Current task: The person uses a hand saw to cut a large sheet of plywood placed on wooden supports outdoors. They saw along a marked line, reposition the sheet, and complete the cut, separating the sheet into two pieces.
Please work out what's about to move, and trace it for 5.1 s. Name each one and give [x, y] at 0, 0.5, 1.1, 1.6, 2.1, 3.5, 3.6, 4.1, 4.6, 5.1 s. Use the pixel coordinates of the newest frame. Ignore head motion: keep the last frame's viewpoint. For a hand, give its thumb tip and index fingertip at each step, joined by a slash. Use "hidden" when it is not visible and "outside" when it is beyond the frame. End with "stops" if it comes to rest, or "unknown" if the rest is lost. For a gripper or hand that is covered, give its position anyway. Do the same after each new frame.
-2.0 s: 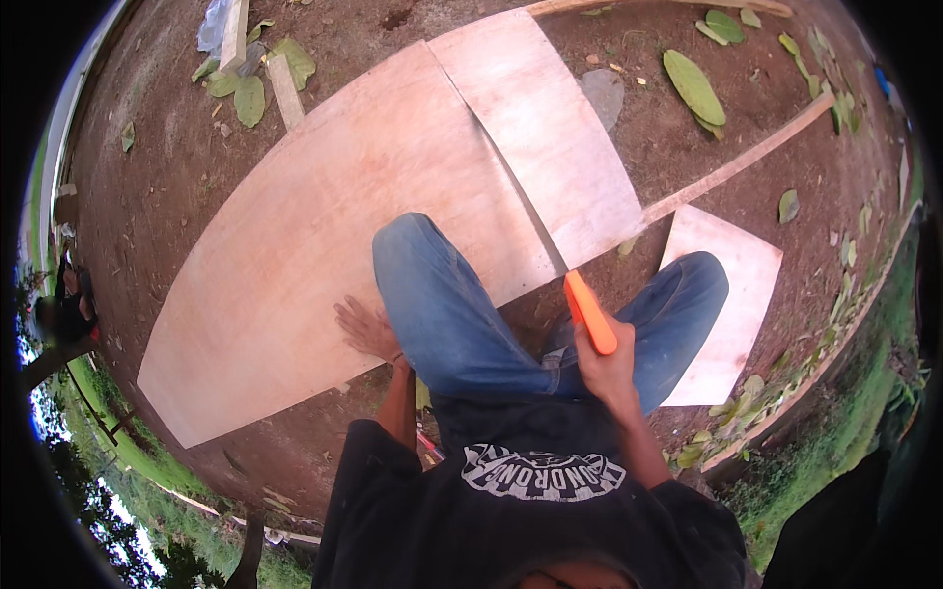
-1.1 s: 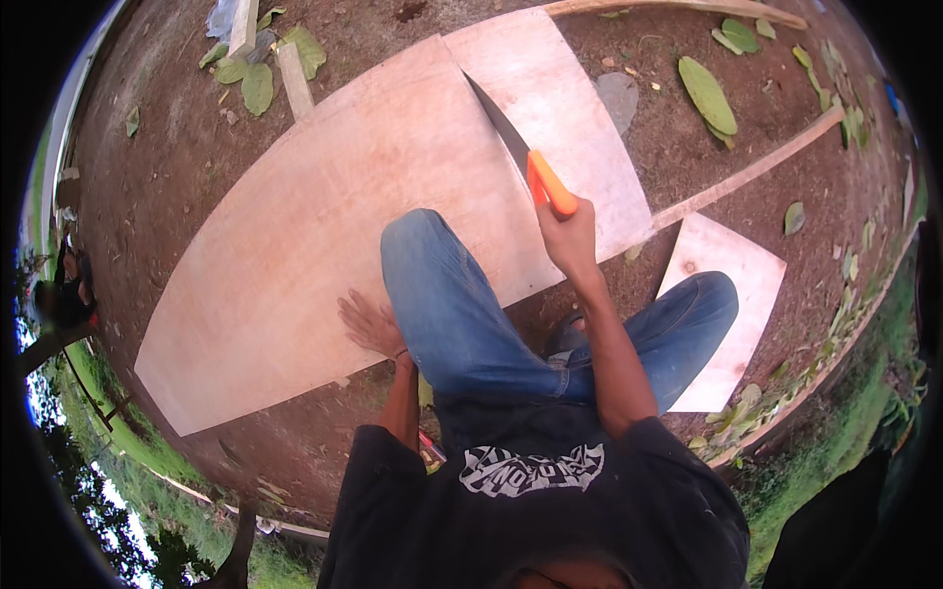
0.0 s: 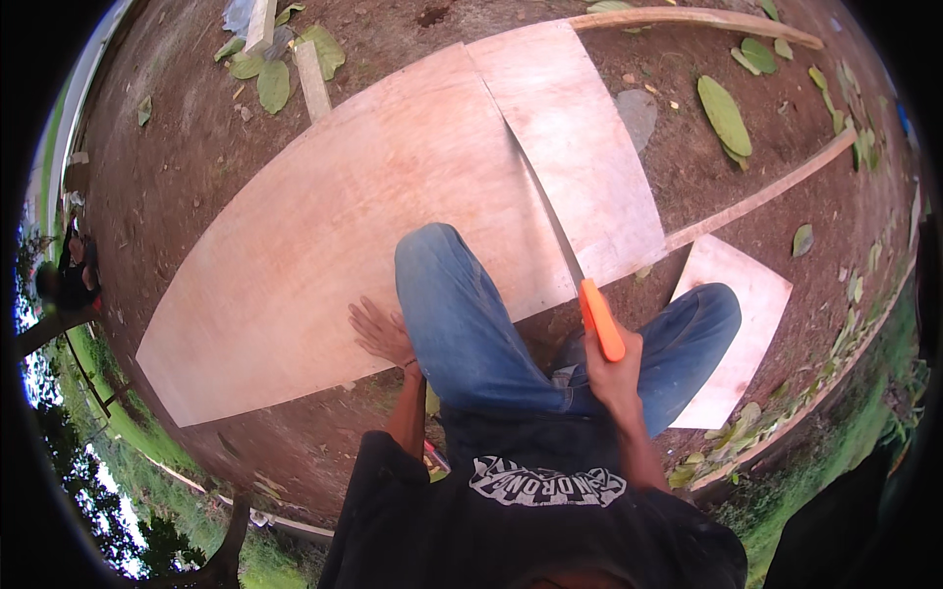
hand saw with orange handle: [579, 272] [556, 178] [582, 281] [584, 274] [561, 183] [587, 302] [584, 282] [562, 199] [584, 286] [602, 336]
right hand: [590, 313]/[591, 278] [575, 257]/[574, 235] [587, 313]/[585, 300] [593, 316]/[594, 294] [579, 257]/[578, 234] [596, 342]/[596, 303] [594, 324]/[592, 290] [580, 273]/[579, 262] [595, 327]/[592, 289] [608, 371]/[607, 345]

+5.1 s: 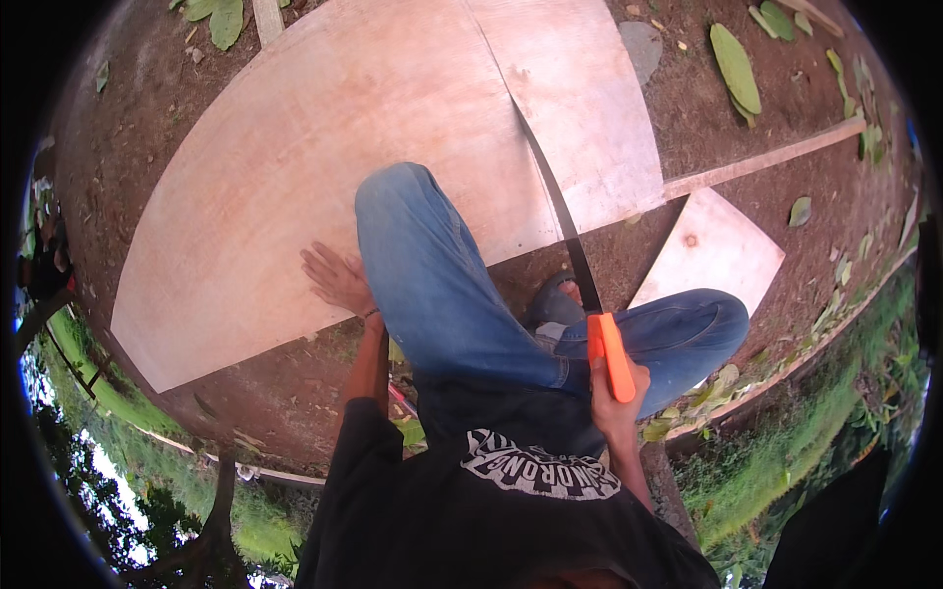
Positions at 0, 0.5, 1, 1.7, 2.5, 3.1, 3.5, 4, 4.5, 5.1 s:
hand saw with orange handle: [586, 286] [551, 206] [568, 207] [567, 190] [577, 264] [590, 300] [589, 284] [573, 232] [589, 312] [570, 238]
left hand: [348, 253]/[314, 243] [349, 250]/[314, 241] [354, 248]/[315, 240] [352, 244]/[313, 239] [351, 254]/[315, 245] [475, 273]/[458, 216] [462, 271]/[460, 217] [462, 269]/[465, 217] [455, 268]/[456, 220] [453, 264]/[459, 214]
right hand: [593, 327]/[592, 297] [571, 281]/[574, 240] [577, 266]/[576, 258] [579, 275]/[579, 242] [582, 322]/[583, 292] [595, 339]/[597, 307] [594, 336]/[600, 301] [580, 304]/[582, 271] [604, 364]/[597, 350] [577, 288]/[575, 293]

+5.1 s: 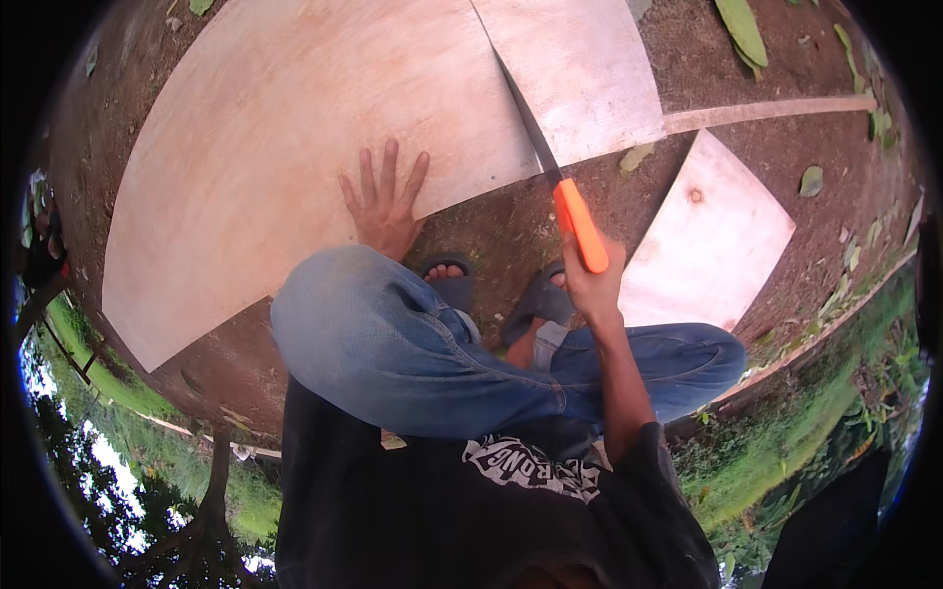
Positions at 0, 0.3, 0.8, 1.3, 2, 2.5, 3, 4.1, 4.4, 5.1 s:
hand saw with orange handle: [556, 177] [558, 191] [565, 209] [581, 256] [570, 193] [558, 196] [567, 138] [560, 130] [551, 146] [547, 146]
large plywood sheet: [357, 103] [357, 103] [357, 103] [357, 103] [302, 87] [288, 101] [263, 115] [295, 84] [292, 86] [370, 46]
left hand: [426, 212]/[427, 151] [431, 214]/[435, 154] [425, 212]/[426, 150] [423, 215]/[420, 152] [442, 208]/[407, 169] [397, 201]/[384, 189] [337, 160]/[364, 140] [339, 169]/[363, 158] [309, 202]/[327, 185] [365, 133]/[359, 106]
right hand: [564, 235]/[562, 242] [570, 266]/[570, 229] [578, 262]/[569, 262] [589, 300]/[589, 266] [573, 254]/[583, 217] [564, 258]/[571, 255] [581, 204]/[588, 212] [564, 196]/[569, 180] [555, 213]/[563, 169] [554, 215]/[571, 156]

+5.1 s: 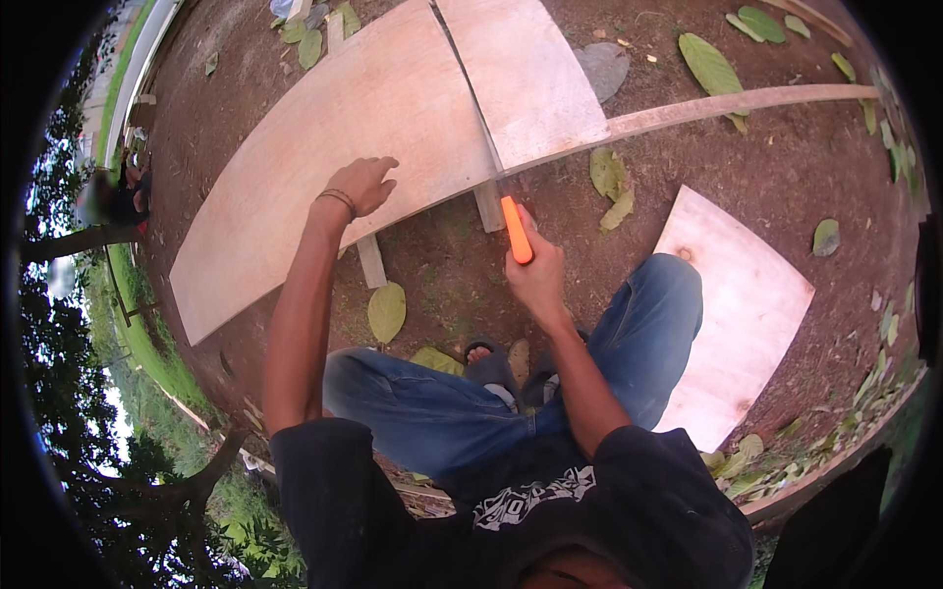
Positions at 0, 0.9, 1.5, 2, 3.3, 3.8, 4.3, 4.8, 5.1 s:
hand saw with orange handle: [504, 194] [527, 266] [516, 230] [506, 205] [536, 305] [517, 203] [535, 249] [539, 303] [537, 282]
left hand: [390, 181]/[390, 164] [471, 142]/[456, 131] [472, 139]/[459, 130] [472, 146]/[455, 131] [470, 143]/[455, 133] [483, 141]/[470, 128] [479, 138]/[463, 127] [474, 140]/[456, 131] [472, 140]/[456, 131]
right hand: [511, 249]/[523, 201] [538, 340]/[544, 288] [526, 287]/[530, 242] [520, 271]/[527, 229] [542, 371]/[549, 328] [522, 267]/[532, 218] [536, 312]/[544, 272] [545, 361]/[548, 318] [542, 346]/[548, 301]

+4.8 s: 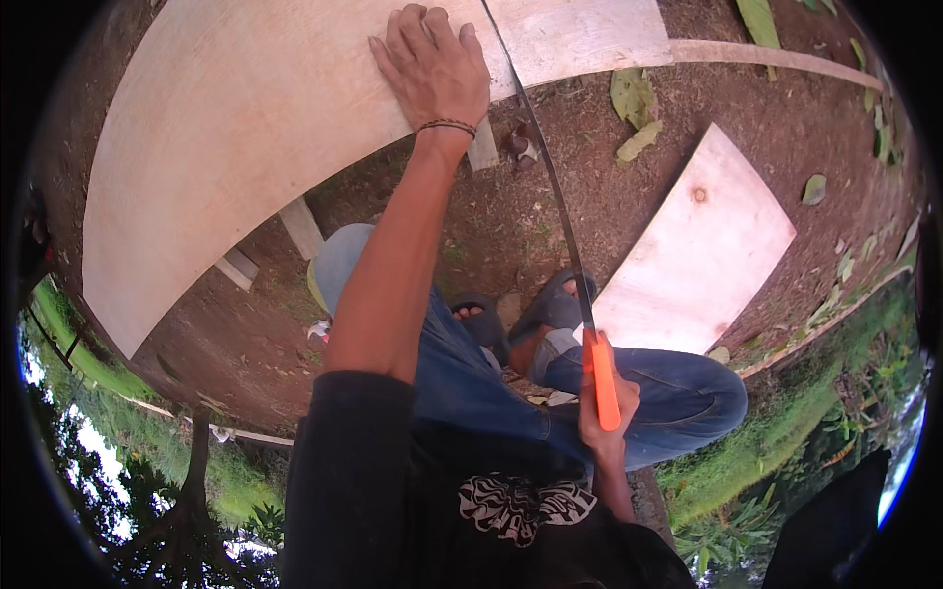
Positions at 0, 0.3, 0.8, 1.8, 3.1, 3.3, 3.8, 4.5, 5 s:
hand saw with orange handle: [579, 280] [574, 249] [582, 259] [574, 235] [552, 177] [550, 168] [524, 163] [551, 178] [547, 180]
left hand: [470, 34]/[443, 20] [469, 35]/[443, 20] [481, 35]/[454, 20] [446, 41]/[423, 26] [468, 49]/[446, 35] stops
right hand: [589, 352]/[599, 307] [581, 332]/[593, 280] [585, 349]/[588, 301] [563, 333]/[588, 271] [555, 280]/[570, 191] [559, 269]/[573, 176] [520, 244]/[541, 189] [545, 249]/[568, 194] [537, 275]/[560, 197]

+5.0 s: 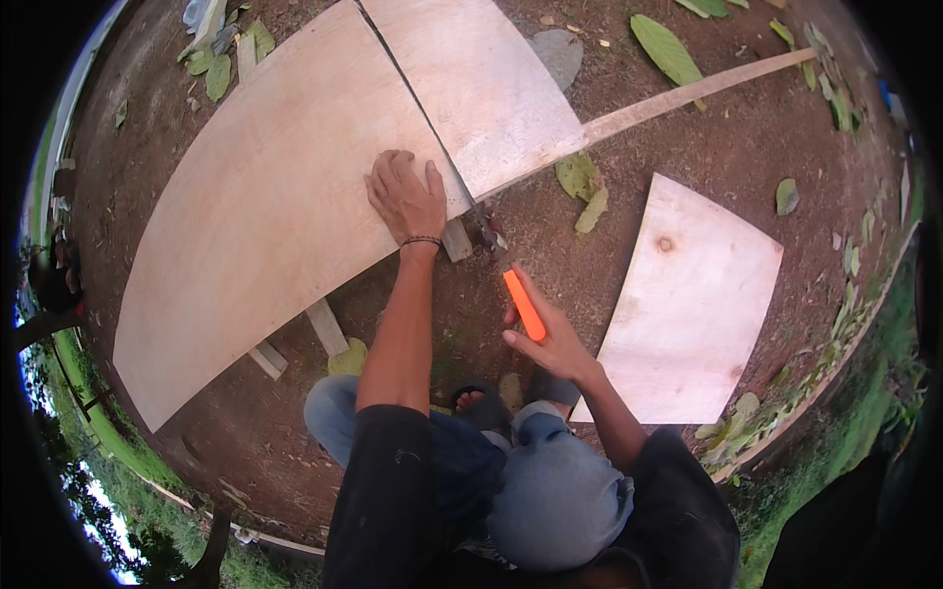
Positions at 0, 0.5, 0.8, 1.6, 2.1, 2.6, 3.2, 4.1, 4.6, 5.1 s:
large plywood sheet: [302, 169] [302, 169] [302, 169] [302, 169] [302, 169] [302, 169] [302, 169] [348, 190] [357, 179] [353, 184]
flat wooden support plank: [327, 327] [327, 327] [327, 327] [327, 327] [327, 327] [327, 327] [327, 327] [338, 321] [403, 277] [462, 251]
left hand: [431, 164]/[410, 156] [435, 161]/[415, 152] [443, 157]/[424, 147] [425, 193]/[416, 178] [288, 343]/[276, 361] [288, 345]/[272, 359] [287, 345]/[271, 365] [367, 340]/[338, 338] [449, 285]/[416, 287] [501, 262]/[464, 271]
right hand: [509, 337]/[518, 268] [513, 310]/[521, 264] [527, 316]/[536, 270] [590, 254]/[588, 236] [604, 253]/[603, 236] [559, 216]/[548, 214] [556, 171]/[525, 185] [581, 141]/[545, 136] [576, 127]/[544, 119] [572, 134]/[543, 125]

